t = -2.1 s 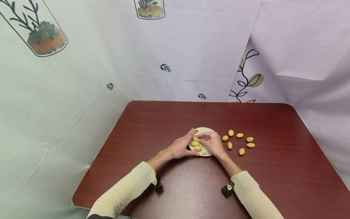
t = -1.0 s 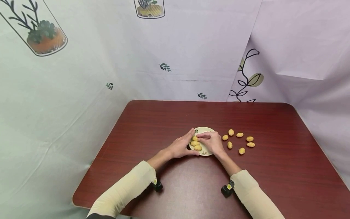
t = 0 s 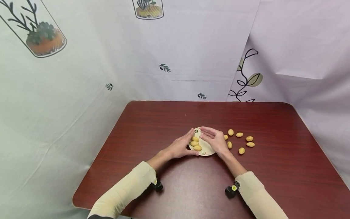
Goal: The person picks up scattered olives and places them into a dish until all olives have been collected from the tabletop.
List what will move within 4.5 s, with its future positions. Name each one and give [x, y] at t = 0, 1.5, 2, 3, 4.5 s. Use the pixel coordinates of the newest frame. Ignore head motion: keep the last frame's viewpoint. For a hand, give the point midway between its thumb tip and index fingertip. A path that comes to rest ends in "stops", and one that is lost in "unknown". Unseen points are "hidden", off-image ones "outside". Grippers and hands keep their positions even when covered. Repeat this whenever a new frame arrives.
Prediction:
yellow olive: [231, 132] [231, 132] [232, 132] [231, 132] [219, 132]
right hand: [199, 133] [231, 128] [231, 130] [230, 131] [218, 131]

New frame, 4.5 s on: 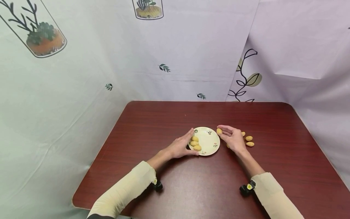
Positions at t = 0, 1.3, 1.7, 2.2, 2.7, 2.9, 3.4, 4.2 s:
yellow olive: [219, 131] [204, 134] [202, 134] [199, 135] stops
right hand: [218, 131] [202, 134] [199, 134] [197, 134] [197, 135] [197, 135] [197, 135] [202, 129]

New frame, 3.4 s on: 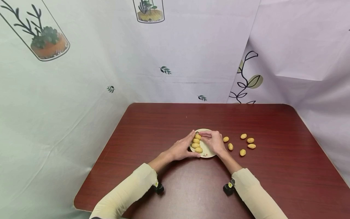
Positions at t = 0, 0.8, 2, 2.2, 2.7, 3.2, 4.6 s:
right hand: [198, 137] [203, 131] [242, 131] [247, 133] [250, 138] stops

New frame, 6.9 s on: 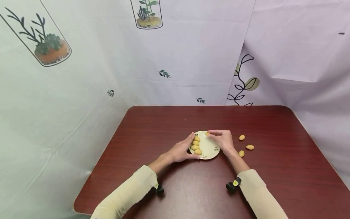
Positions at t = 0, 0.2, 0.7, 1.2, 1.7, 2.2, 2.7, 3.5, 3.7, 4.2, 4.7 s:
yellow olive: [208, 134] [204, 135] [201, 136] stops
right hand: [207, 134] [203, 135] [200, 136] [200, 137] [200, 137] [202, 136] [211, 133] [224, 138] [224, 139] stops

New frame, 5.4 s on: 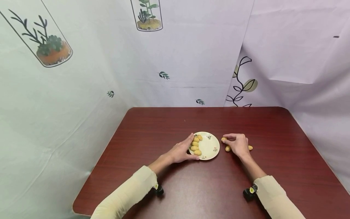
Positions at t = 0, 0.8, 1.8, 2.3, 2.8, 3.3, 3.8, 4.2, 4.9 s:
yellow olive: [224, 139] [216, 136] [203, 139] stops
right hand: [222, 139] [215, 136] [201, 139] [201, 139] [201, 139] [205, 137] [217, 135] [227, 135] [227, 146]

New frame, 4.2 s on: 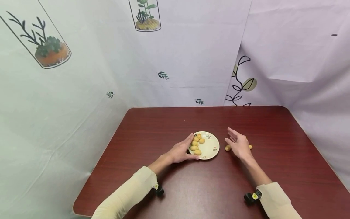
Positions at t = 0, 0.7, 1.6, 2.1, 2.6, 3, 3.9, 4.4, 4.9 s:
yellow olive: [227, 148] [227, 148] [227, 148] [227, 148] [226, 144] [221, 142] [207, 144] [203, 145] [202, 146]
right hand: [226, 134] [227, 146] [226, 148] [226, 147] [225, 143] [220, 141] [204, 144] [201, 146] [200, 147]

